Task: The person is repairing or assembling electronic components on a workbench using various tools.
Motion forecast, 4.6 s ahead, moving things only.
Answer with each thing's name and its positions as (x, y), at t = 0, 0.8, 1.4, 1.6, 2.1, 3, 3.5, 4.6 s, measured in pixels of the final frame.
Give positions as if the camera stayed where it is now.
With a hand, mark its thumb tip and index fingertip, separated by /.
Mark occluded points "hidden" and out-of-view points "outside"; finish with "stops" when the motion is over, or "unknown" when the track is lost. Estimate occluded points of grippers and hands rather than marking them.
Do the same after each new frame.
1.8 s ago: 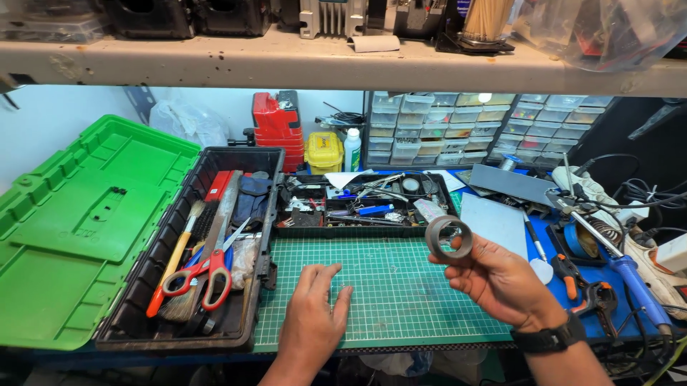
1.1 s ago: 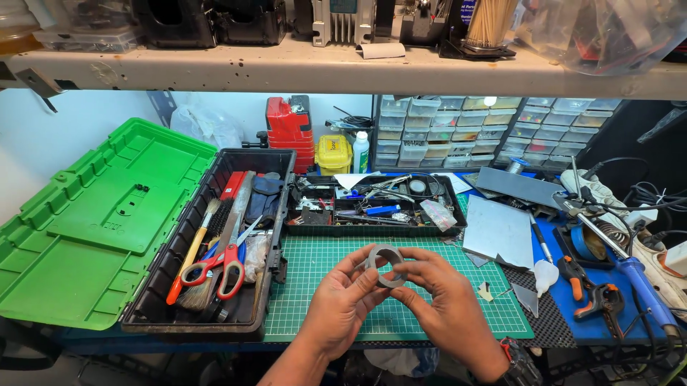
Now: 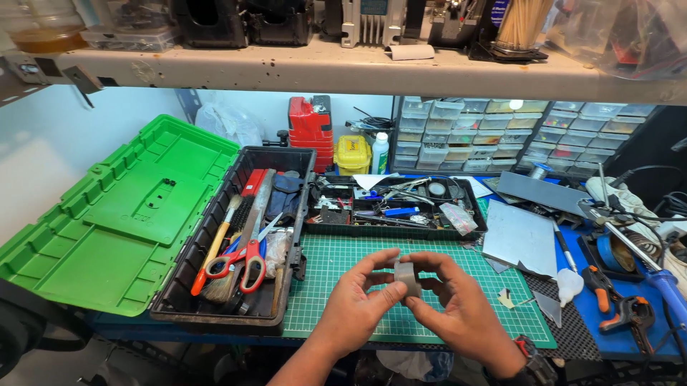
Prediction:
grey plastic pipe ring: (406, 280) (398, 290) (371, 253) (338, 219) (285, 156) (296, 173) stops
small white squeeze bottle: (569, 285) (569, 285) (569, 285) (569, 285) (569, 285) (569, 285) (569, 285) (416, 289)
left hand: (400, 285)/(394, 249) (405, 316)/(386, 295) (381, 267)/(358, 248) (346, 233)/(326, 186) (278, 164)/(278, 146) (387, 194)/(372, 137) (369, 305)/(365, 279) (398, 304)/(392, 272)
right hand: (408, 300)/(408, 254) (414, 308)/(417, 287) (410, 306)/(418, 277) (411, 303)/(419, 280) (409, 307)/(415, 291) (423, 305)/(428, 288) (596, 305)/(559, 285) (437, 297)/(434, 279)

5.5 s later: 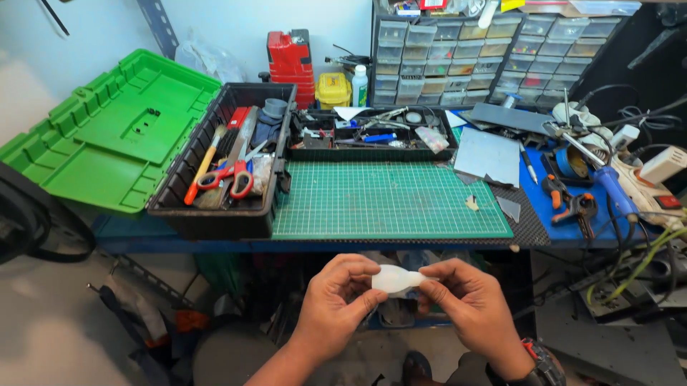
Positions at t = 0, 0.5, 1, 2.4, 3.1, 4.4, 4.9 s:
small white squeeze bottle: (395, 280) (389, 317) hidden hidden hidden hidden hidden
black and silver pen-shaped tool: (528, 164) (528, 164) (528, 164) (528, 164) (528, 164) (528, 164) (516, 150)
small cream and grey scrap: (471, 203) (471, 203) (471, 203) (471, 203) (469, 201) (522, 200) hidden
left hand: (380, 295)/(378, 274) (320, 343)/(311, 315) (290, 338)/(279, 318) (298, 340)/(290, 321) (365, 198)/(362, 182) (355, 196)/(353, 184) (353, 198)/(350, 186)
right hand: (424, 287)/(422, 276) (412, 319)/(410, 320) (410, 295)/(407, 294) (386, 299)/(387, 306) (473, 208)/(469, 182) (520, 202)/(529, 199) (523, 165)/(525, 164)

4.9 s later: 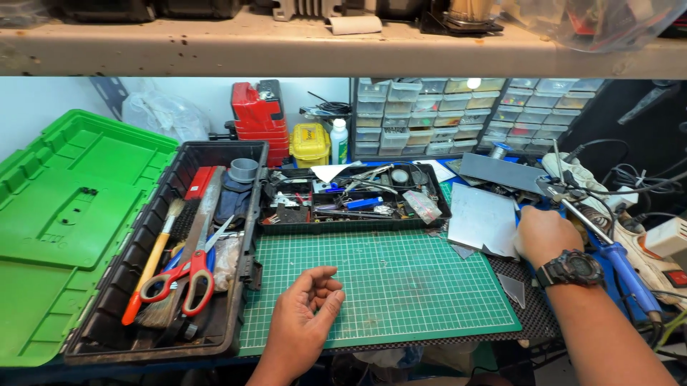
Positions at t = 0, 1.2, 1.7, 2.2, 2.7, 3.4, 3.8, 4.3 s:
black and silver pen-shaped tool: (518, 209) (462, 215) (284, 267) (216, 210) (242, 148) (304, 239) (326, 235) (345, 236)
left hand: (341, 293)/(336, 272) (348, 293)/(345, 273) (303, 297)/(306, 283) (233, 237)/(237, 219) (237, 179)/(239, 159) (271, 255)/(287, 242) (299, 252)/(300, 235) (295, 235)/(298, 258)
right hand: (528, 228)/(529, 225) (482, 250)/(478, 234) (311, 307)/(305, 289) (346, 304)/(347, 284) (355, 315)/(356, 297) (329, 247)/(322, 222) (355, 236)/(353, 224) (389, 238)/(389, 227)

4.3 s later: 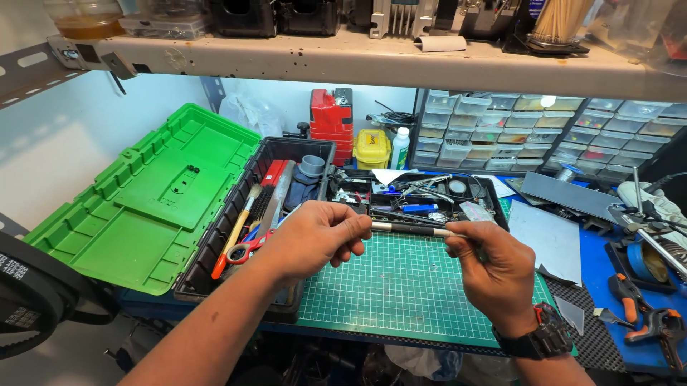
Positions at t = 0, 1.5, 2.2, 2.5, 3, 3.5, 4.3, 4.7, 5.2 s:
black and silver pen-shaped tool: (410, 228) (407, 282) (407, 213) (424, 212) stops
left hand: (367, 221)/(365, 243) (390, 295)/(396, 272) (380, 304)/(374, 274) (379, 303)/(373, 275) (380, 305)/(373, 274) (381, 304)/(374, 276) (380, 305)/(374, 275) (379, 304)/(373, 271) (378, 300)/(372, 269)
right hand: (451, 237)/(452, 227) (431, 287)/(431, 273) (441, 218)/(433, 215) (470, 241)/(470, 227) (558, 290)/(558, 269) (571, 272)/(573, 267) (575, 317)/(569, 312) (585, 298)/(586, 291) (539, 270)/(556, 275)

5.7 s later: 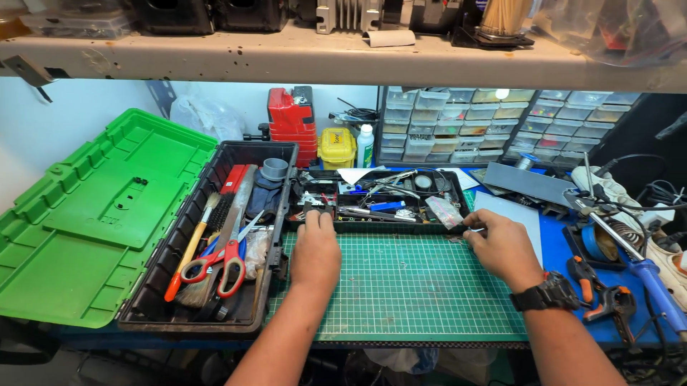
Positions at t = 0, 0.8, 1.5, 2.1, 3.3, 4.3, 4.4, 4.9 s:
black tool tray with small parts: (377, 202) (379, 197) (383, 197) (392, 198) (397, 232) (395, 268) (395, 267) (399, 278)
thin metal hex key: hidden hidden (465, 232) (458, 277) (462, 297) (490, 341) (489, 349) (501, 290)
left hand: (329, 232)/(327, 221) (352, 219)/(331, 212) (357, 215)/(334, 210) (370, 218)/(349, 213) (371, 259)/(345, 258) (364, 312)/(339, 308) (365, 313)/(340, 307) (362, 318)/(341, 311)
right hand: (465, 235)/(468, 222) (440, 238)/(478, 225) (472, 235)/(480, 233) (477, 271)/(474, 260) (482, 295)/(468, 284) (502, 354)/(492, 325) (505, 354)/(494, 329) (551, 252)/(548, 237)

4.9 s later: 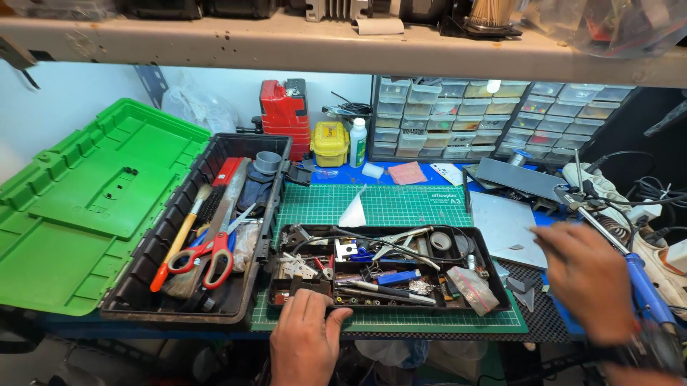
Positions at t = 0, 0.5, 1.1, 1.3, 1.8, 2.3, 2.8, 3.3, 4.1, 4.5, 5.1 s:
white piece of paper: (353, 211) (353, 211) (342, 190) (353, 179) (359, 173) (404, 198) (381, 221) (392, 240) (382, 234) (385, 242) (377, 238)
thin metal hex key: (489, 284) (502, 228) stops
left hand: (348, 310)/(328, 303) (342, 327)/(329, 298) (342, 333)/(335, 297) (347, 337)/(341, 299) (355, 213)/(323, 179) (365, 222)/(380, 217) (371, 221)/(369, 217) (370, 221)/(368, 213) (374, 229)/(374, 207) (357, 208)/(373, 216) (370, 237)/(370, 229)
right hand: (539, 245)/(535, 230) (493, 222)/(487, 211) (358, 191)/(346, 195) (361, 176)/(358, 183) (371, 182)/(362, 183) (410, 188)/(397, 175) (396, 206)/(392, 201) (412, 226)/(403, 225) (391, 236)/(382, 231) (403, 239)/(400, 239) (388, 245)/(379, 229)

